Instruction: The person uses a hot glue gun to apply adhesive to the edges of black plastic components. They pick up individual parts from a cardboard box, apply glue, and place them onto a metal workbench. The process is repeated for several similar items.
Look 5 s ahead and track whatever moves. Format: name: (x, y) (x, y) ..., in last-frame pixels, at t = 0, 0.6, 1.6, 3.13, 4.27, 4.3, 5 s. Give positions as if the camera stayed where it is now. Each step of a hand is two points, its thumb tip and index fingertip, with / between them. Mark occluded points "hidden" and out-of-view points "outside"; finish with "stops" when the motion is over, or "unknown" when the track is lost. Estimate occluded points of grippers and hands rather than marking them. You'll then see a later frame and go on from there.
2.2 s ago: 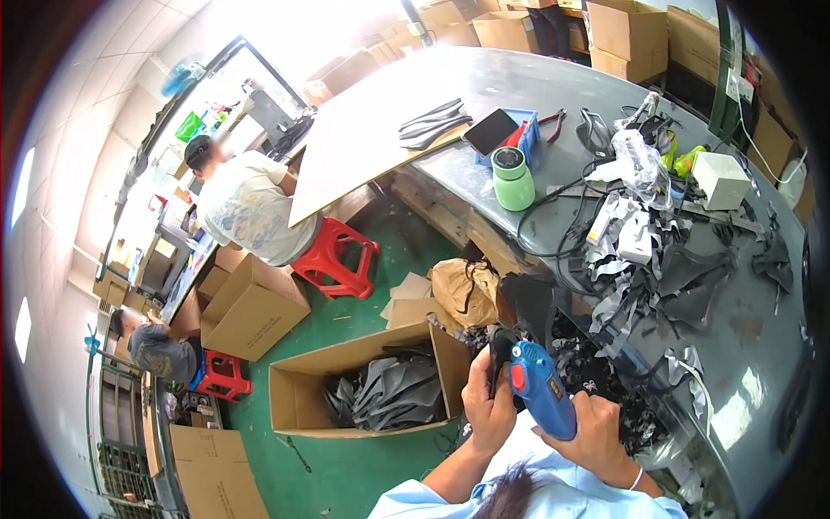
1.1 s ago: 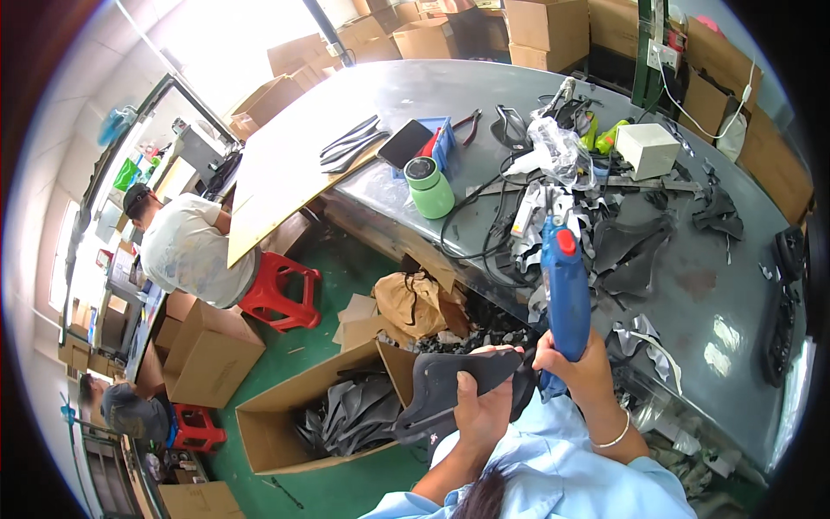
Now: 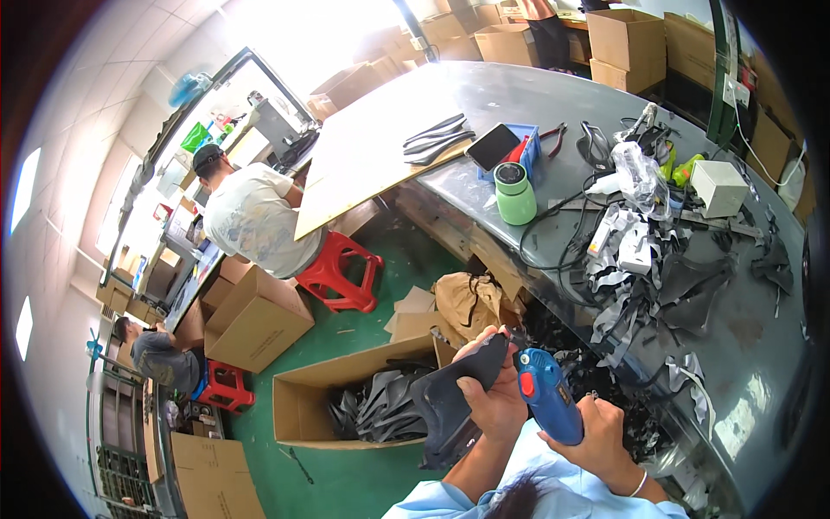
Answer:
blue handheld power tool with red button: (550, 396) (562, 395) (553, 406) (542, 421) (556, 397) (553, 399) (549, 407)
black U-shaped plastic piece: (454, 393) (429, 379) (419, 391) (463, 374) (447, 397) (448, 398) (424, 411)
left hand: (455, 386)/(477, 342) (467, 360)/(484, 335) (476, 373)/(468, 345) (526, 383)/(530, 364) (469, 353)/(459, 336) (472, 355)/(462, 337) (500, 377)/(498, 357)
right hand: (542, 439)/(578, 421) (561, 430)/(589, 419) (560, 435)/(587, 428) (539, 465)/(574, 445) (550, 439)/(584, 421) stops

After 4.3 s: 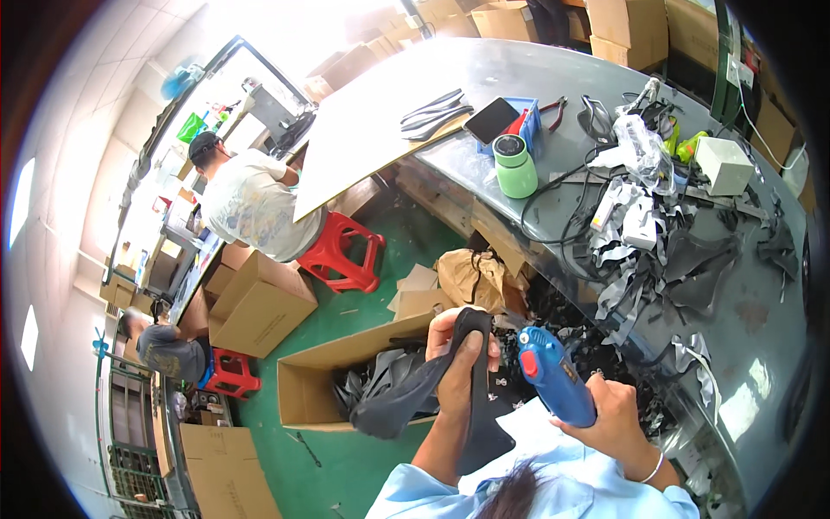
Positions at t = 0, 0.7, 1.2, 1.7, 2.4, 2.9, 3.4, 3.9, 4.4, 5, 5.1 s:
blue handheld power tool with red button: (556, 378) (553, 386) (552, 402) (540, 410) (547, 394) (545, 393) (547, 388) (542, 401) (580, 329) (573, 356) (567, 363)
black U-shaped plastic piece: (447, 376) (424, 390) (402, 360) (418, 358) (454, 351) (469, 371) (470, 373) (479, 374) (530, 413) (457, 330) (454, 331)
left hand: (471, 331)/(461, 313) (501, 354)/(499, 333) (491, 376)/(496, 359) (512, 388)/(520, 371) (437, 338)/(423, 314) (469, 362)/(451, 333) (484, 356)/(474, 331) (502, 373)/(509, 341) (551, 397)/(569, 365) (464, 350)/(477, 320) (454, 355)/(466, 323)
right hand: (553, 420)/(587, 401) (558, 422)/(588, 406) (570, 430)/(590, 418) (561, 439)/(579, 423) (555, 423)/(579, 413) (545, 431)/(574, 415) (558, 417)/(585, 413) (552, 434)/(580, 421) (571, 387)/(591, 362) (557, 405)/(599, 386) (552, 410)/(592, 392)

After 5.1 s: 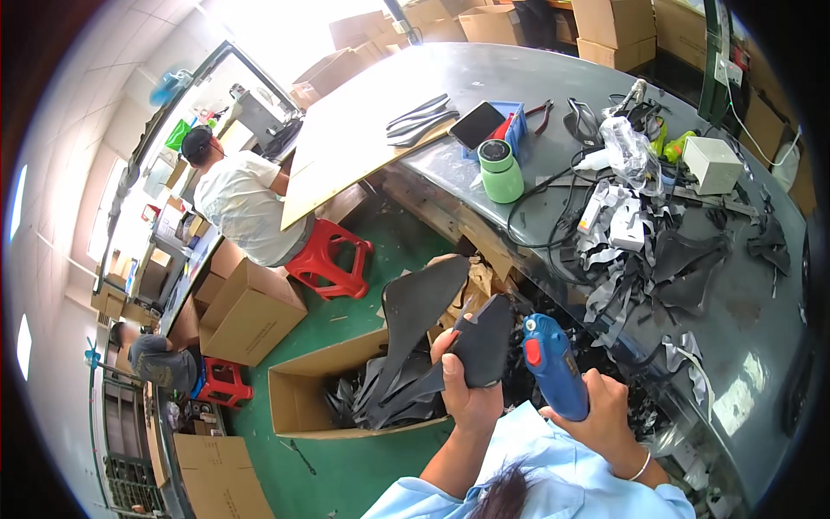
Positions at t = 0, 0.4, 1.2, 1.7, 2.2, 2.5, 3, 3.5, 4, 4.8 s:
blue handheld power tool with red button: (556, 367) (553, 376) (538, 389) (571, 377) (570, 376) (595, 374) (636, 366) (628, 310) (624, 311) (543, 375)
black U-shaped plastic piece: (441, 340) (425, 348) (412, 335) (371, 374) hidden hidden hidden hidden hidden hidden
black U-shaped plastic piece: (687, 267) (687, 267) (687, 267) (687, 267) (687, 267) (687, 267) (687, 249) (561, 327) (555, 380) (511, 297)
left hand: (442, 364)/(453, 332) (446, 369)/(458, 339) (466, 355)/(467, 336) (373, 370)/(376, 371) (497, 321)/(501, 319) (662, 258)/(664, 242) (670, 255)/(654, 237) (581, 387)/(592, 393) (520, 349)/(523, 337) (507, 346)/(486, 326)
right hand: (544, 414)/(583, 395) (546, 420)/(584, 400) (552, 416)/(574, 405) (566, 416)/(596, 400) (564, 413)/(594, 398) (574, 411)/(609, 393) (603, 394)/(629, 385) (596, 347)/(623, 337) (602, 366)/(615, 331) (539, 417)/(571, 398)

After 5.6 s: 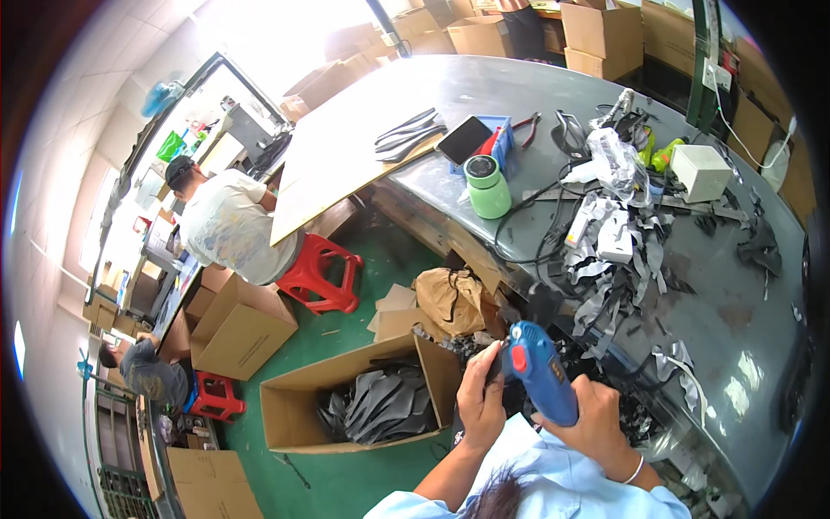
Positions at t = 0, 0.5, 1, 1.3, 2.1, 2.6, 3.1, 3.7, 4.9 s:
blue handheld power tool with red button: (541, 374) (609, 301) (556, 358) (532, 393) (537, 395) (540, 396) (533, 399) (531, 406) (508, 416)
black U-shaped plastic piece: (525, 324) (546, 375) (448, 384) (427, 394) (398, 380) (396, 392) (395, 399) (419, 341) (438, 371)
left hand: (497, 375)/(496, 348) (552, 425)/(556, 419) (463, 370)/(485, 330) (436, 381)/(446, 334) (447, 358)/(455, 337) (446, 366)/(447, 340) (472, 364)/(467, 341) (481, 375)/(493, 351) (452, 349)/(452, 313)
right hand: (536, 417)/(572, 395) (578, 362)/(593, 328) (539, 415)/(579, 388) (527, 437)/(564, 414) (546, 424)/(571, 412) (547, 424)/(573, 414) (533, 438)/(566, 418) (544, 437)/(568, 422) (530, 449)/(546, 425)

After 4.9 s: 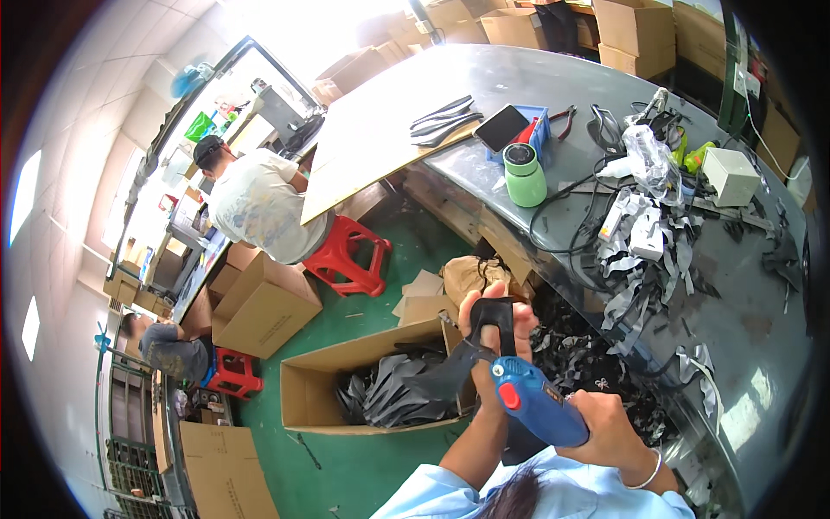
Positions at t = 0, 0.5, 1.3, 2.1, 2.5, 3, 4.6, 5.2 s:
blue handheld power tool with red button: (538, 404) (569, 384) (562, 402) (546, 400) (551, 390) (549, 387) (633, 304) (608, 324)
black U-shaped plastic piece: (477, 350) (461, 380) (415, 351) (441, 340) (466, 342) (475, 361) (538, 382) (497, 360)
left hand: (493, 329)/(494, 293) (500, 343)/(498, 318) (500, 368)/(507, 349) (514, 381)/(524, 345) (450, 335)/(436, 306) (482, 354)/(465, 325) (561, 402)/(572, 365) (531, 373)/(544, 357)
right hand: (556, 440)/(574, 415) (569, 426)/(600, 406) (582, 428)/(600, 418) (557, 437)/(577, 422) (561, 422)/(584, 412) (549, 431)/(583, 412) (596, 364)/(610, 335) (583, 373)/(613, 356)

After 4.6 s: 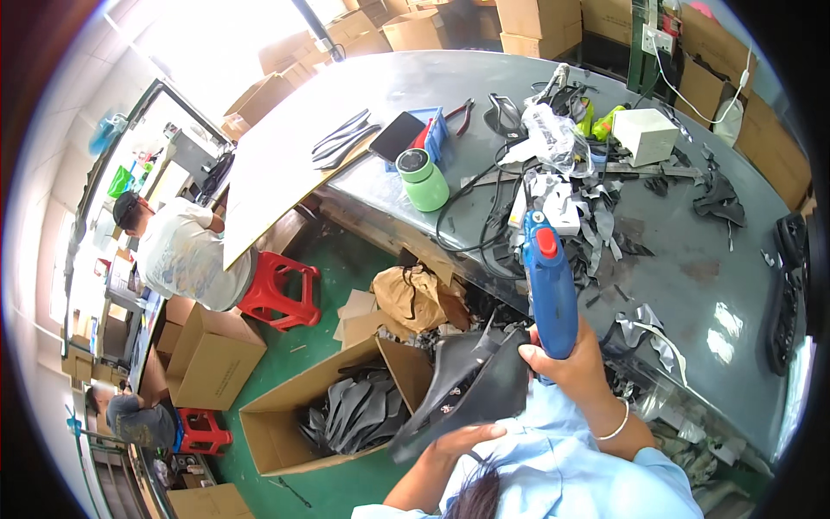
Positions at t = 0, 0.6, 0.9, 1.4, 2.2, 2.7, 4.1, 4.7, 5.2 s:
blue handheld power tool with red button: (551, 288) (529, 313) (524, 317) (531, 307) (496, 387) (500, 389) (544, 361) (697, 325) (675, 344)
black U-shaped plastic piece: (469, 385) (421, 373) (425, 375) (431, 375) (373, 384) (347, 378) hidden hidden hidden
left hand: (499, 399)/(505, 358) (457, 379)/(470, 360) (465, 383)/(475, 364) (447, 381)/(465, 364) (386, 401)/(395, 375) (382, 389)/(385, 359) (378, 405)/(380, 404) (638, 226)/(635, 231) (691, 211)/(685, 203)
right hand: (523, 356)/(534, 324) (514, 367)/(542, 343) (520, 369)/(540, 343) (527, 369)/(535, 341) (501, 428)/(533, 402) (516, 414)/(537, 400) (543, 399)/(568, 379) (666, 344)/(666, 346) (648, 364)/(652, 365)

